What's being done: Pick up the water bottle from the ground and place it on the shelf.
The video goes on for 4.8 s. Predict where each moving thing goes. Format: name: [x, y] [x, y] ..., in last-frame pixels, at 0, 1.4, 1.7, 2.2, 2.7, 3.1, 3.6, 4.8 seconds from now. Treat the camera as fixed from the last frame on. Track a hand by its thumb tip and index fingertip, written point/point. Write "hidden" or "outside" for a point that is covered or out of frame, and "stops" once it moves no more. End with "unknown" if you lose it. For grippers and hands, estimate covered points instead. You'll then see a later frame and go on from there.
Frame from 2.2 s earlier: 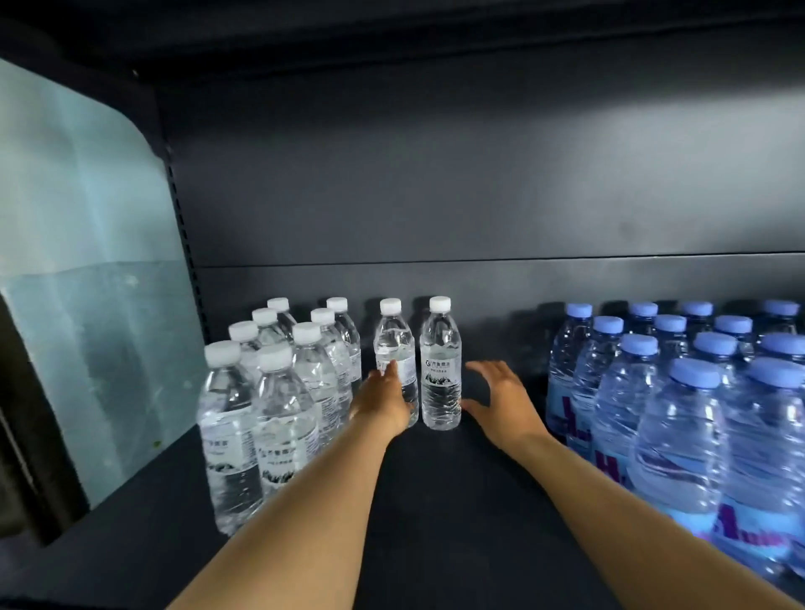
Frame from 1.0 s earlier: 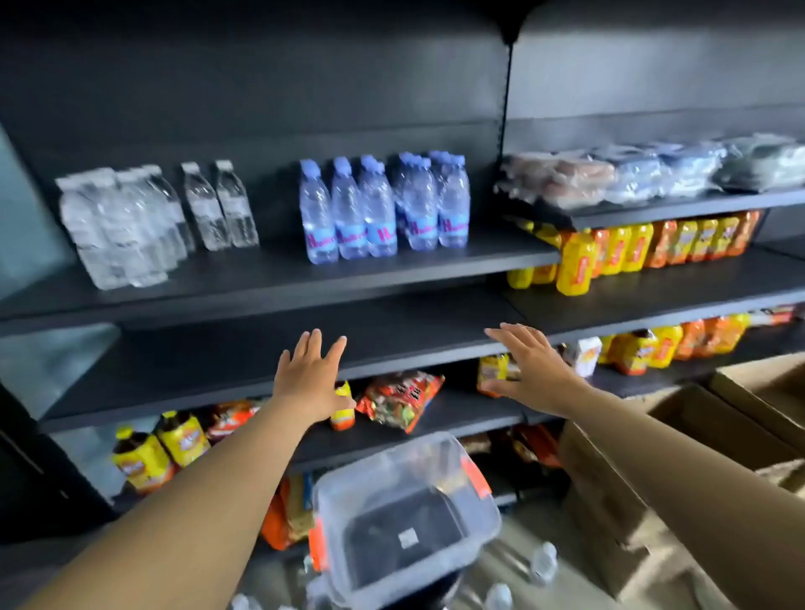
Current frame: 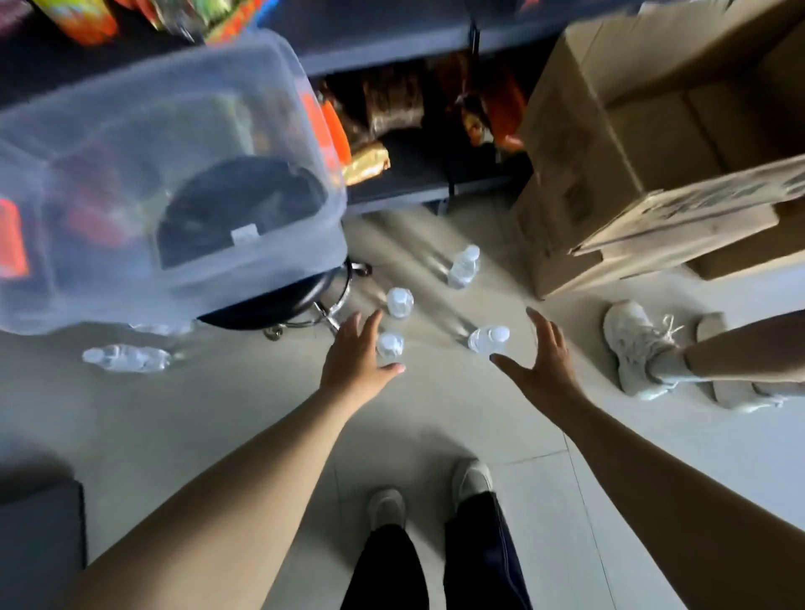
clear water bottle with white cap: [390, 348] [403, 319] outside hidden hidden hidden hidden hidden
clear water bottle with white cap: [488, 338] [477, 299] outside hidden hidden hidden hidden hidden
left hand: [404, 362]/[374, 306] [410, 302]/[385, 295] unknown
right hand: [493, 358]/[528, 311] [472, 285]/[478, 266] outside unknown

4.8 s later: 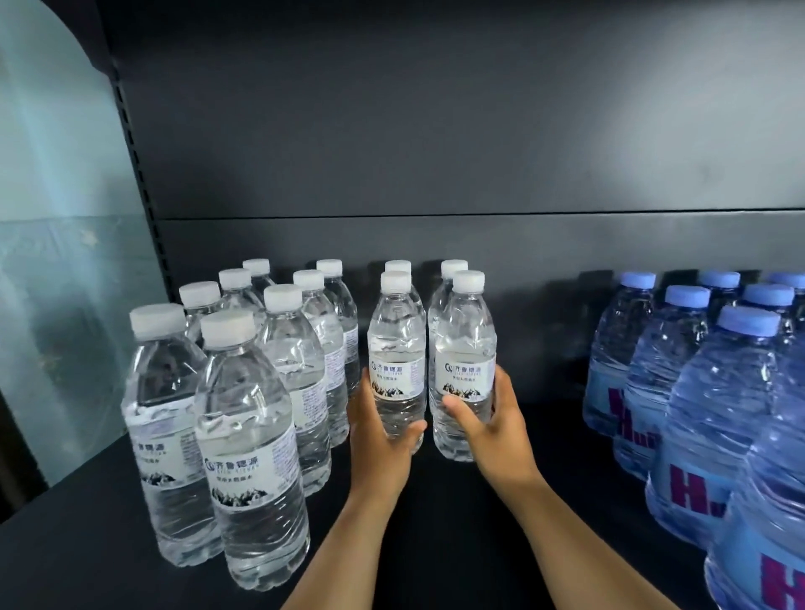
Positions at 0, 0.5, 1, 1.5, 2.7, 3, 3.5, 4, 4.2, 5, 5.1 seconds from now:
clear water bottle with white cap: [464, 367] [460, 367] [459, 365] [465, 327] stops
left hand: [424, 423]/[371, 365] [423, 418]/[370, 366] [419, 397]/[378, 366] [454, 479]/[427, 272] unknown
right hand: [445, 400]/[468, 359] [435, 407]/[467, 360] [447, 403]/[477, 366] [625, 454]/[637, 264] unknown

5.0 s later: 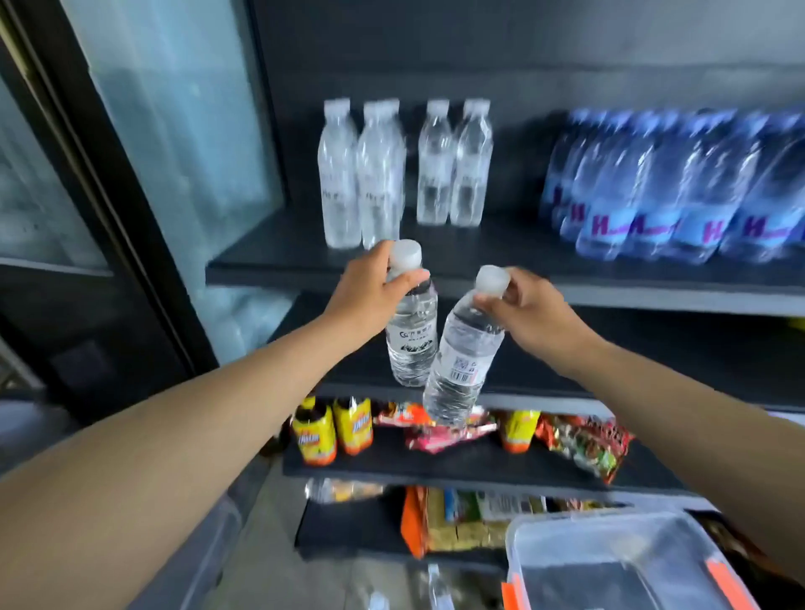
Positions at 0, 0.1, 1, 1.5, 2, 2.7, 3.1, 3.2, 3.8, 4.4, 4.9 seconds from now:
clear water bottle with white cap: [411, 319] [427, 271] [460, 187] [458, 192] [441, 180] [434, 181] [433, 179] stops
clear water bottle with white cap: [465, 351] [487, 299] [503, 174] [503, 180] [486, 178] [475, 172] [476, 171] [475, 171] [472, 171] [475, 168] [478, 161]
left hand: [428, 269]/[410, 262] [453, 195]/[433, 188] [487, 149]/[466, 130] [479, 222]/[446, 183] [458, 214]/[425, 184] [449, 210]/[414, 184] [447, 207]/[412, 183] [447, 207]/[413, 184] [447, 206]/[413, 183] [449, 207]/[414, 184] [447, 200]/[424, 176]
right hand: [474, 294]/[480, 291] [505, 220]/[508, 218] [491, 171]/[501, 144] [479, 219]/[502, 189] [475, 223]/[480, 192] [464, 214]/[482, 181] [456, 214]/[482, 185] [454, 215]/[479, 186] [456, 214]/[475, 187] [460, 212]/[478, 186] [483, 199]/[504, 165]

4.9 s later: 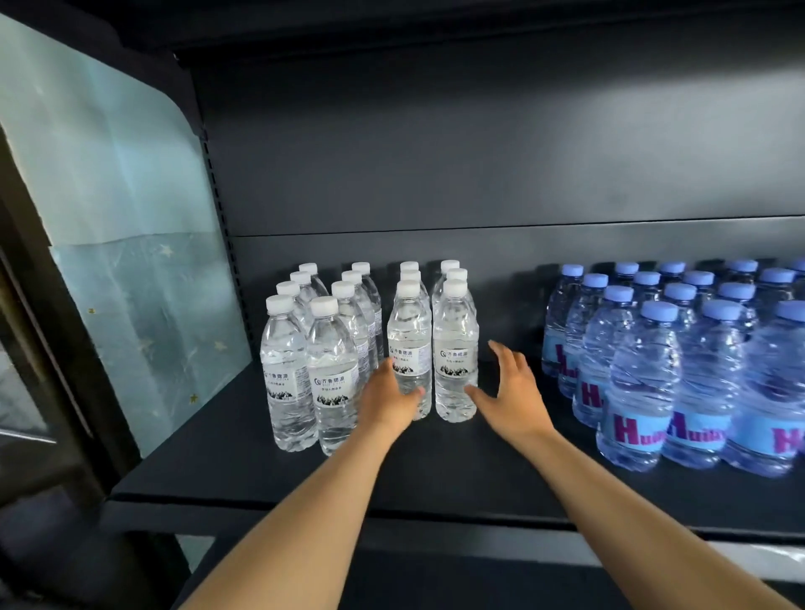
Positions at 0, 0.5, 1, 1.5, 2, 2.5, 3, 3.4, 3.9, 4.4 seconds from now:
clear water bottle with white cap: hidden hidden outside outside outside outside outside outside [366, 565] [415, 398]
clear water bottle with white cap: hidden hidden outside outside outside outside outside outside [533, 606] [504, 403]
left hand: [423, 389]/[395, 354] [381, 581]/[385, 451] outside outside outside outside outside outside outside/[364, 397] [455, 391]/[395, 321]
right hand: [467, 391]/[490, 343] [504, 603]/[521, 470] outside outside outside outside outside outside outside/[475, 538] [474, 455]/[481, 382]

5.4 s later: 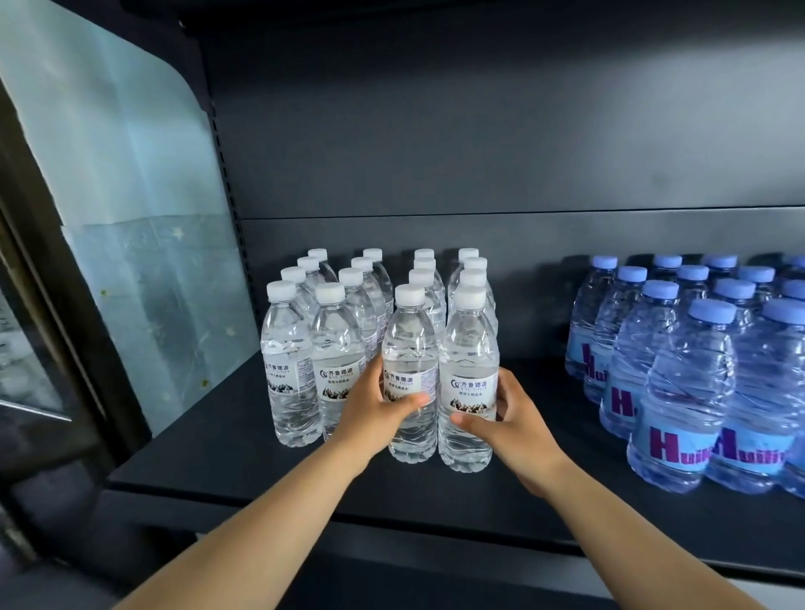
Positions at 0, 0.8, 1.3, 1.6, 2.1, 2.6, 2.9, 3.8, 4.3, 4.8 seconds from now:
left hand: [433, 397]/[406, 355] [451, 388]/[414, 327] outside outside unknown
right hand: [449, 422]/[468, 374] [541, 409]/[549, 348] outside unknown

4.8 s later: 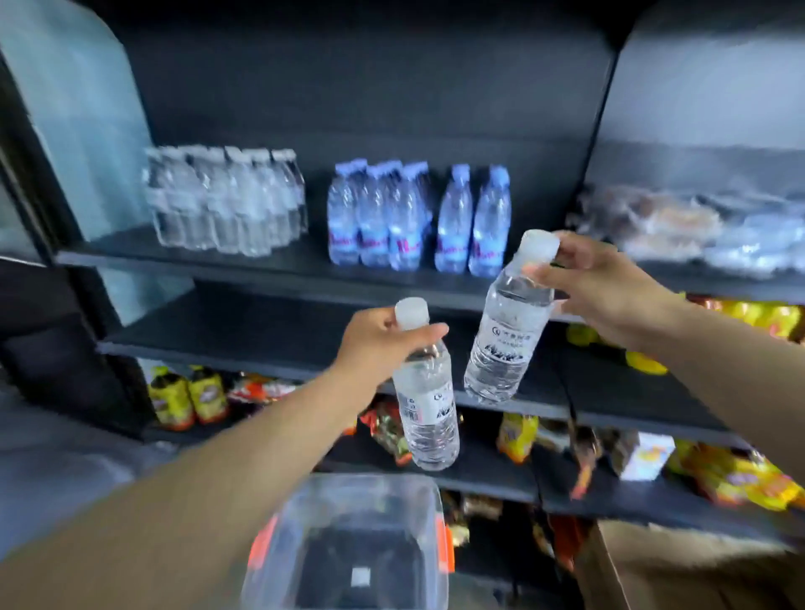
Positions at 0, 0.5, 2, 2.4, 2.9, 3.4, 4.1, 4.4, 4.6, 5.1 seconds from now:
clear water bottle with white cap: [424, 389] [187, 206] [186, 201] [185, 201] [192, 201] [190, 197] [189, 195] [190, 198] [188, 196] [253, 175]
clear water bottle with white cap: [511, 322] [242, 152] [229, 179] [241, 180] [258, 182] [278, 177] [272, 170] [255, 163] stops
left hand: [440, 320]/[424, 315] [203, 141]/[197, 129] [191, 174]/[205, 164] [189, 174]/[203, 166] [197, 173]/[206, 163] [198, 172]/[202, 161] [191, 167]/[205, 165] [196, 171]/[206, 163] [199, 172]/[206, 162] [262, 143]/[266, 138]
right hand: [516, 256]/[512, 241] [296, 96]/[294, 86] [266, 171]/[276, 166] [277, 168]/[288, 166] [288, 168]/[301, 166] [302, 165]/[312, 163] [302, 160]/[313, 157] [306, 157]/[319, 145] [307, 153]/[323, 127] [318, 138]/[333, 109]

